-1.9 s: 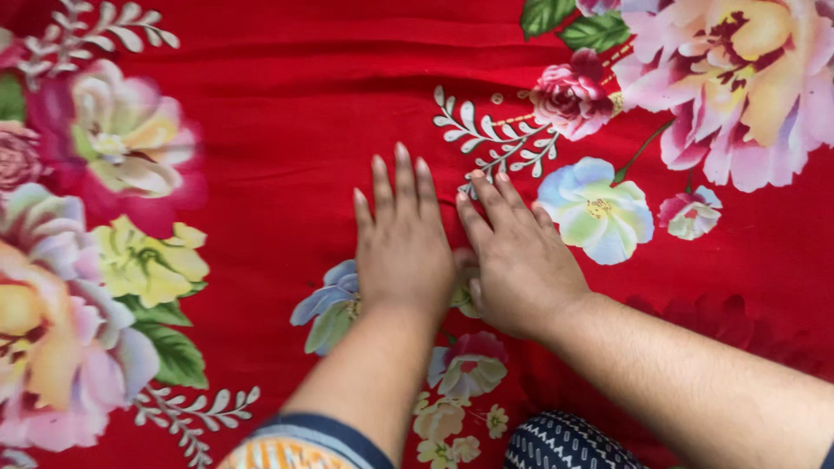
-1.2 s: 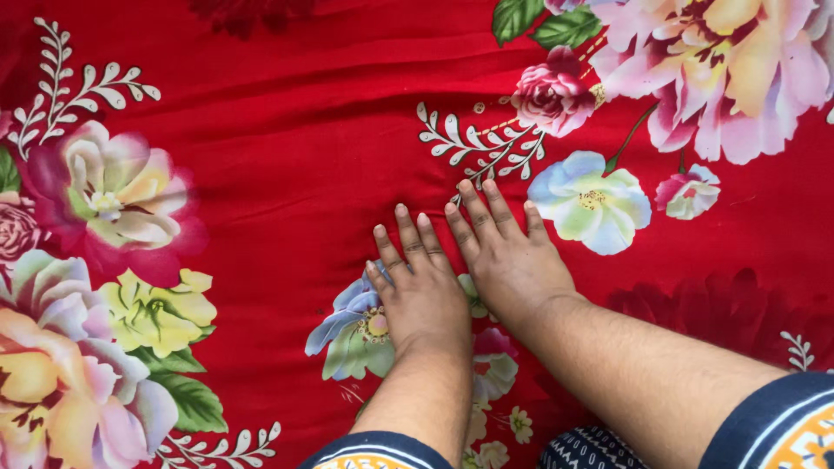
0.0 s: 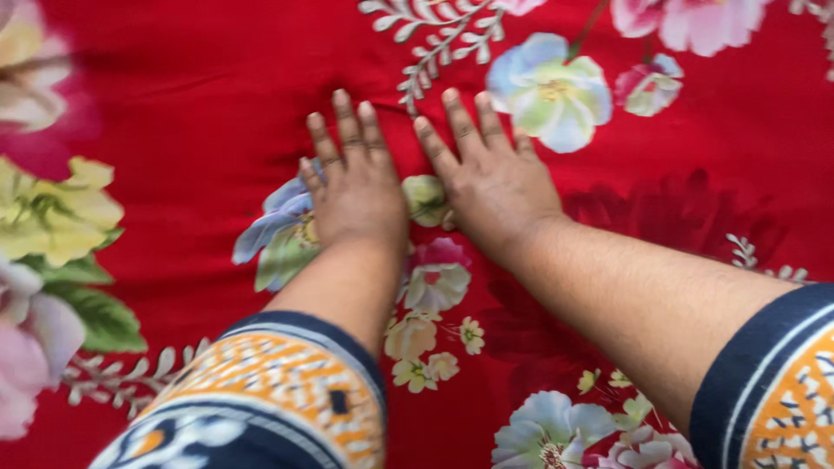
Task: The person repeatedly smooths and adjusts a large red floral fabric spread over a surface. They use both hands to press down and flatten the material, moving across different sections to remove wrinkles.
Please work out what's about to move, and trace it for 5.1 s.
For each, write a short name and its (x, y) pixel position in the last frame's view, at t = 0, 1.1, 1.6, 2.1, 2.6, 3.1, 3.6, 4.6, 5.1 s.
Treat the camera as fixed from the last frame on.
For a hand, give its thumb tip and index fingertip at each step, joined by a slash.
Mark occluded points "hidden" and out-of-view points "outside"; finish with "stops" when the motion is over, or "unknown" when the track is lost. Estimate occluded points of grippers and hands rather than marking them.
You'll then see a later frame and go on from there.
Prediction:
red floral bedsheet: (417, 202) (404, 309) (393, 320) (389, 323) (394, 343) (393, 367) (391, 366) (425, 383) (417, 389)
left hand: (388, 187)/(360, 100) (419, 281)/(342, 196) (409, 356)/(326, 269) (389, 432)/(307, 361) (419, 425)/(420, 428) outside outside outside outside
right hand: (447, 223)/(425, 122) (444, 260)/(460, 172) (474, 289)/(502, 201) (492, 361)/(498, 282) (479, 400)/(483, 386) outside/(492, 433) outside/(507, 462) outside outside

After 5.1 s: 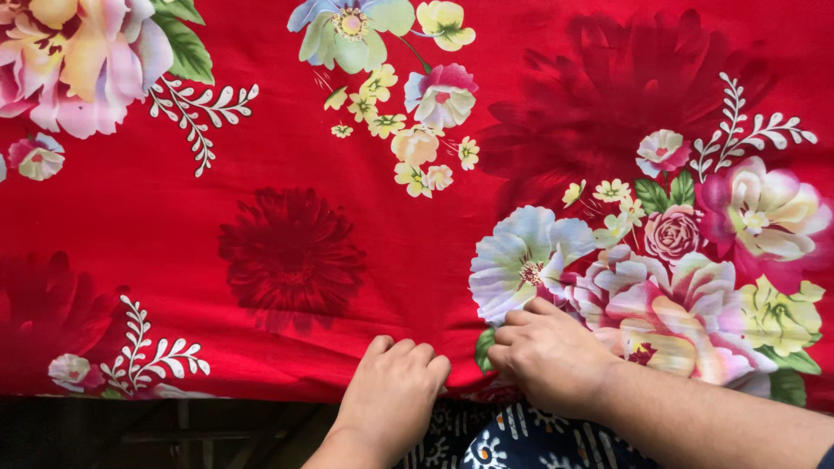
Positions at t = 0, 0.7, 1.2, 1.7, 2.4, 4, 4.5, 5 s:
red floral bedsheet: (417, 195) (438, 209) (421, 203) (411, 205) (402, 197) (403, 112) (425, 109) (428, 103)
left hand: (434, 381)/(430, 380) (444, 245)/(405, 162) (394, 300)/(326, 199) (353, 322)/(243, 246) (365, 297)/(263, 225) (440, 226)/(377, 119) (443, 63)/(399, 3) unknown
right hand: (512, 378)/(509, 369) (460, 253)/(465, 166) (513, 259)/(536, 164) (530, 276)/(536, 167) (531, 274)/(538, 169) (434, 145)/(427, 65) (447, 78)/(429, 20) unknown

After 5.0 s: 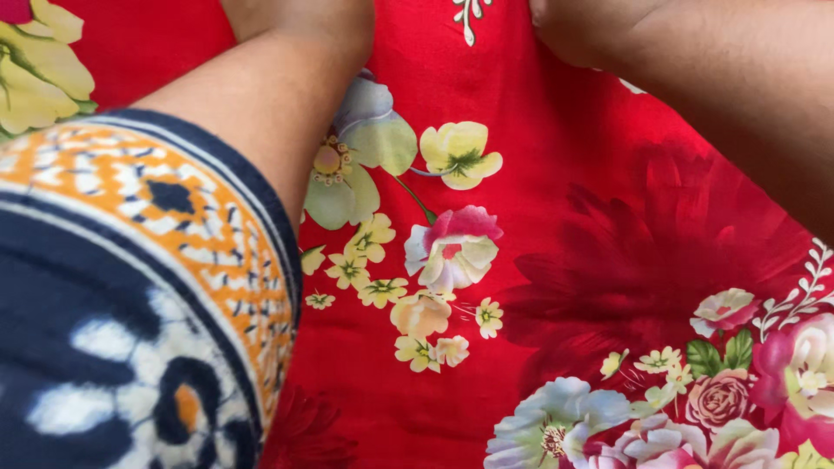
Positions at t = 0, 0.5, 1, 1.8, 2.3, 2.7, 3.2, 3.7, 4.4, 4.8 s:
red floral bedsheet: (432, 249) (439, 250) (425, 251) (435, 282) (431, 288) (432, 269) (439, 229) (418, 179) (430, 157) (419, 156)

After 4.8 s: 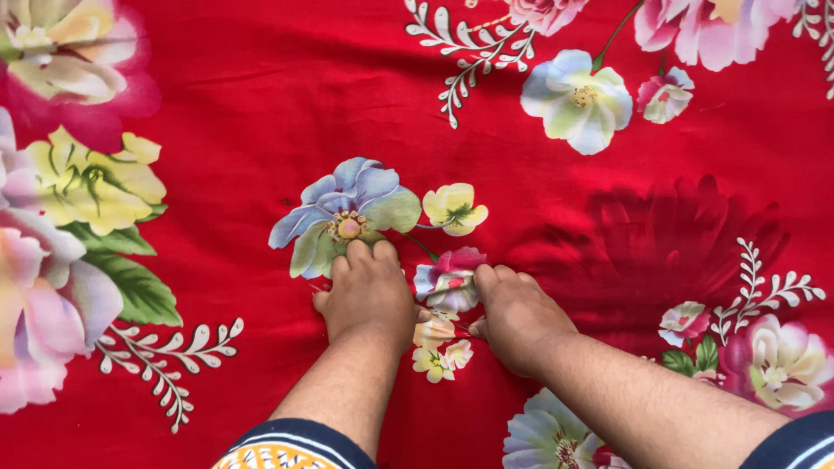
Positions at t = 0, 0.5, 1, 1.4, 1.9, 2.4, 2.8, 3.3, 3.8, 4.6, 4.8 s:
red floral bedsheet: (417, 215) (402, 181) (379, 155) (386, 149) (393, 154) (402, 150) (410, 155) (420, 164) (417, 105) (409, 121) (405, 135)
left hand: (420, 313)/(384, 262) (423, 315)/(385, 264) (416, 305)/(390, 269) (399, 194)/(378, 173) (386, 141)/(362, 123) (376, 92)/(366, 102) (362, 60)/(334, 45) (357, 10)/outside (369, 19)/(357, 4) (451, 197)/(430, 168) (437, 198)/(434, 187)
right hand: (472, 330)/(483, 293) (475, 331)/(486, 294) (470, 279)/(469, 253) (423, 200)/(426, 177) (418, 156)/(425, 137) (413, 108)/(423, 96) (413, 70)/(420, 45) (410, 16)/outside (427, 50)/(427, 23) (463, 203)/(463, 164) (464, 197)/(465, 177)

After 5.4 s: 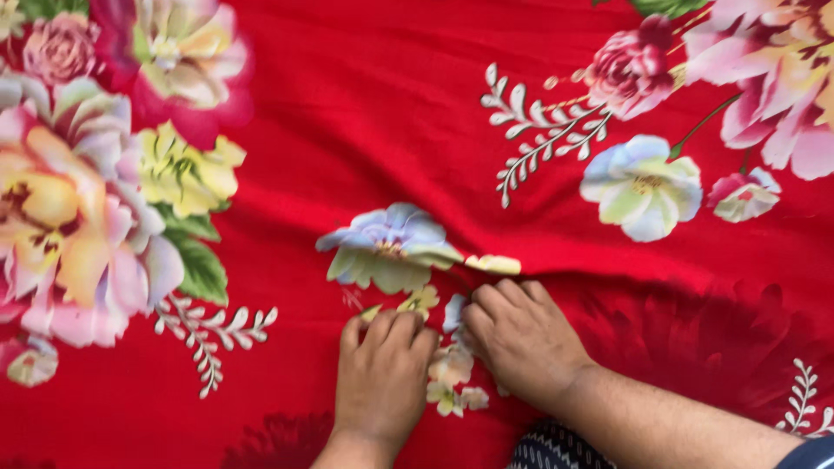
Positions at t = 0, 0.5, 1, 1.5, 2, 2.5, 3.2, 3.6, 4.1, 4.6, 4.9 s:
red floral bedsheet: (417, 221) (406, 288) (406, 340) (431, 342) (443, 357) (432, 380) (391, 400) (333, 421) (321, 421) (310, 440) (308, 434)
left hand: (427, 354)/(426, 343) (431, 413)/(422, 379) (413, 424)/(409, 417) outside/(407, 468) outside outside (306, 417)/(298, 425) (258, 457)/outside outside outside outside
right hand: (469, 339)/(475, 321) (452, 414)/(457, 375) (450, 423)/(447, 402) outside outside outside outside outside outside outside outside

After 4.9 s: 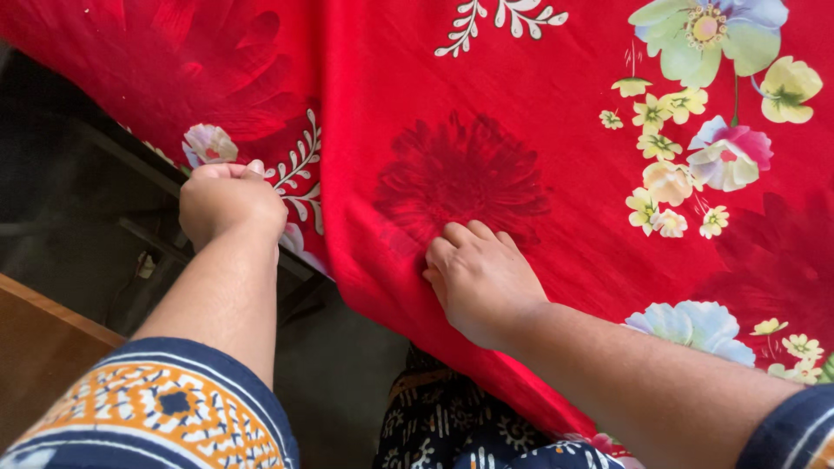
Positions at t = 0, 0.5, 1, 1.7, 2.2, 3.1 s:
red floral bedsheet: (495, 169) (516, 176) (490, 162) (415, 92) (412, 90) (421, 70)
left hand: (256, 173)/(250, 183) (176, 130)/(167, 149) (142, 123)/(150, 126) (247, 106)/(207, 67) (264, 118)/(224, 65) (264, 116)/(225, 67)
right hand: (432, 274)/(440, 267) (389, 260)/(415, 211) (363, 240)/(377, 203) (296, 165)/(295, 145) (299, 166)/(287, 124) (327, 155)/(323, 137)

